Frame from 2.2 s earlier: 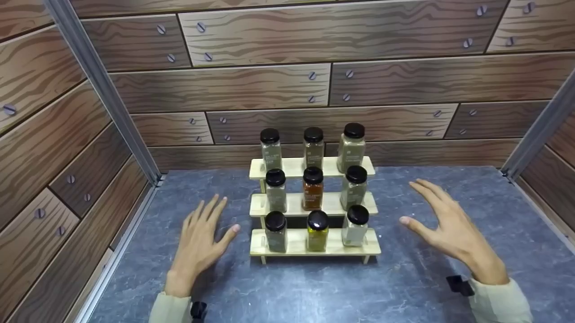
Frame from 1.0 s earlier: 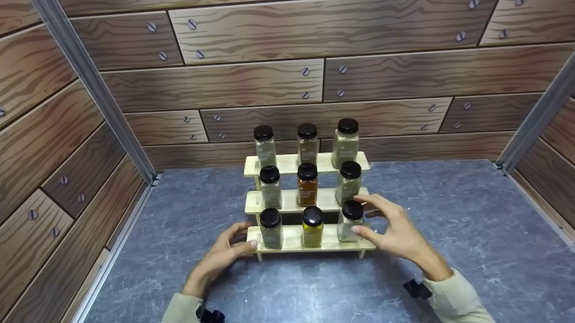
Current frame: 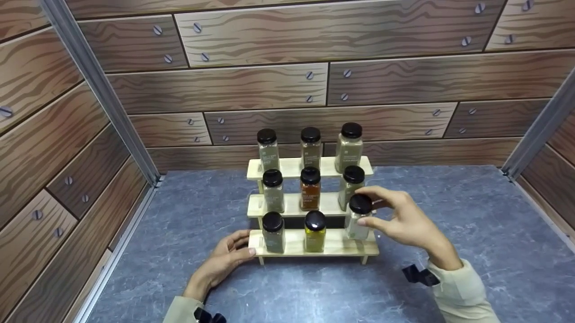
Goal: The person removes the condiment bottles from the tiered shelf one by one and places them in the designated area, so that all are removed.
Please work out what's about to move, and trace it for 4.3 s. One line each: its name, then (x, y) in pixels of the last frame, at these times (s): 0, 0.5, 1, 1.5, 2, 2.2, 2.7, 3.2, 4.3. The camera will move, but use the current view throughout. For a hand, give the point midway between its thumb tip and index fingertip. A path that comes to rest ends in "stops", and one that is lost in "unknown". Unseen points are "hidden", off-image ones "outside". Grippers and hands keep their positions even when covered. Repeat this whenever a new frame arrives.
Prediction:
white spice bottle with black cap: (358, 217) (376, 208) (390, 200) (393, 194) (393, 194) (393, 195) (391, 199) (391, 202) (392, 204)
right hand: (361, 212) (381, 202) (396, 194) (400, 188) (399, 187) (398, 190) (398, 193) stops

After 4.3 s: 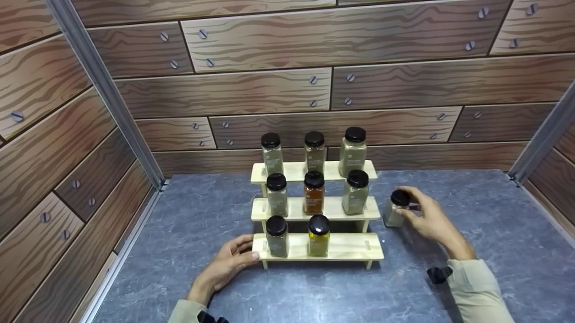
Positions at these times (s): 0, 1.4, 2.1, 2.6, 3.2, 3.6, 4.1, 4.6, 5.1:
yellow spice bottle with black cap: (319, 236) (319, 236) (319, 236) (319, 236) (331, 225) (347, 217) (375, 206) (405, 193) (424, 188)
right hand: (402, 202) (355, 213) (325, 229) (322, 231) (336, 222) (352, 214) (381, 202) (412, 190) (431, 183)

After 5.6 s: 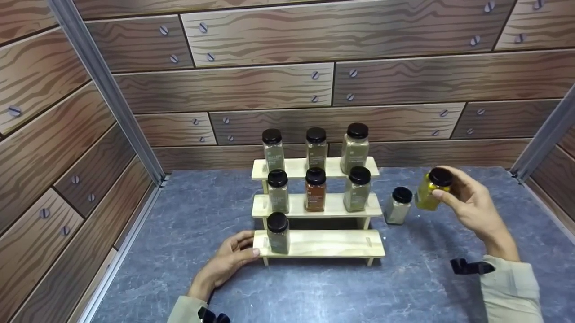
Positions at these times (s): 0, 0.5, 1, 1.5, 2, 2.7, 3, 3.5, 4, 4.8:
yellow spice bottle with black cap: (433, 189) (431, 200) (423, 207) stops
right hand: (439, 185) (435, 195) (428, 204) (427, 204) (428, 202) (430, 187) (418, 186) (378, 201) (334, 216) (291, 226)

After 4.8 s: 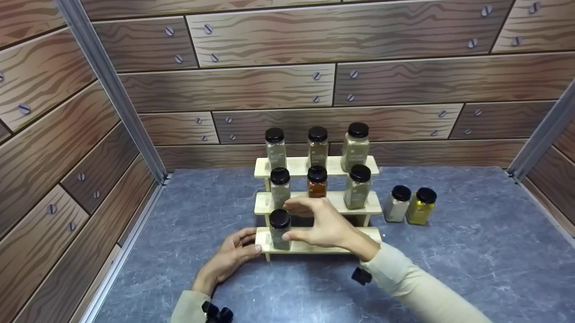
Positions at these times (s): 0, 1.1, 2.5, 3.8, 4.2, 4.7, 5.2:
dark gray spice bottle with black cap: (280, 230) (281, 229) (355, 224) (425, 216) (439, 215) (446, 211) (448, 210)
right hand: (293, 223) (286, 228) (359, 222) (427, 212) (442, 214) (450, 210) (451, 207)

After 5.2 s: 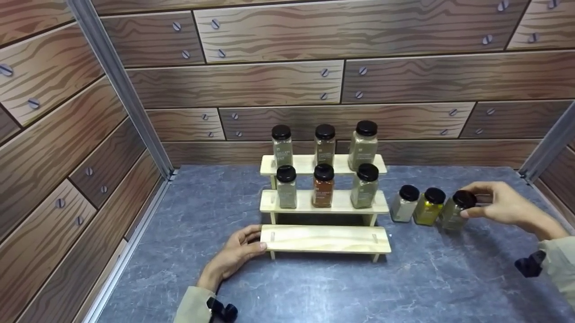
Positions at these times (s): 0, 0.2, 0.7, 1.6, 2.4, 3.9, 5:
gray-green spice bottle with black cap: (365, 187) (365, 187) (365, 187) (365, 187) (365, 187) (364, 186) (388, 190)
right hand: (460, 208) (459, 207) (457, 206) (458, 193) (409, 181) (369, 186) (392, 189)

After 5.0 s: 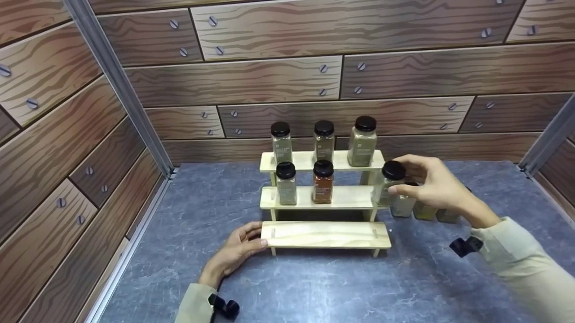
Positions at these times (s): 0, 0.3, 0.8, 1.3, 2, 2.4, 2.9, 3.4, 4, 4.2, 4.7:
gray-green spice bottle with black cap: (388, 185) (398, 187) (407, 191) (413, 195) (415, 203) (413, 208) (412, 213) (411, 217) stops
right hand: (392, 184) (402, 187) (411, 191) (417, 195) (418, 202) (417, 207) (416, 212) (415, 215) (415, 216) (415, 215) (416, 203)

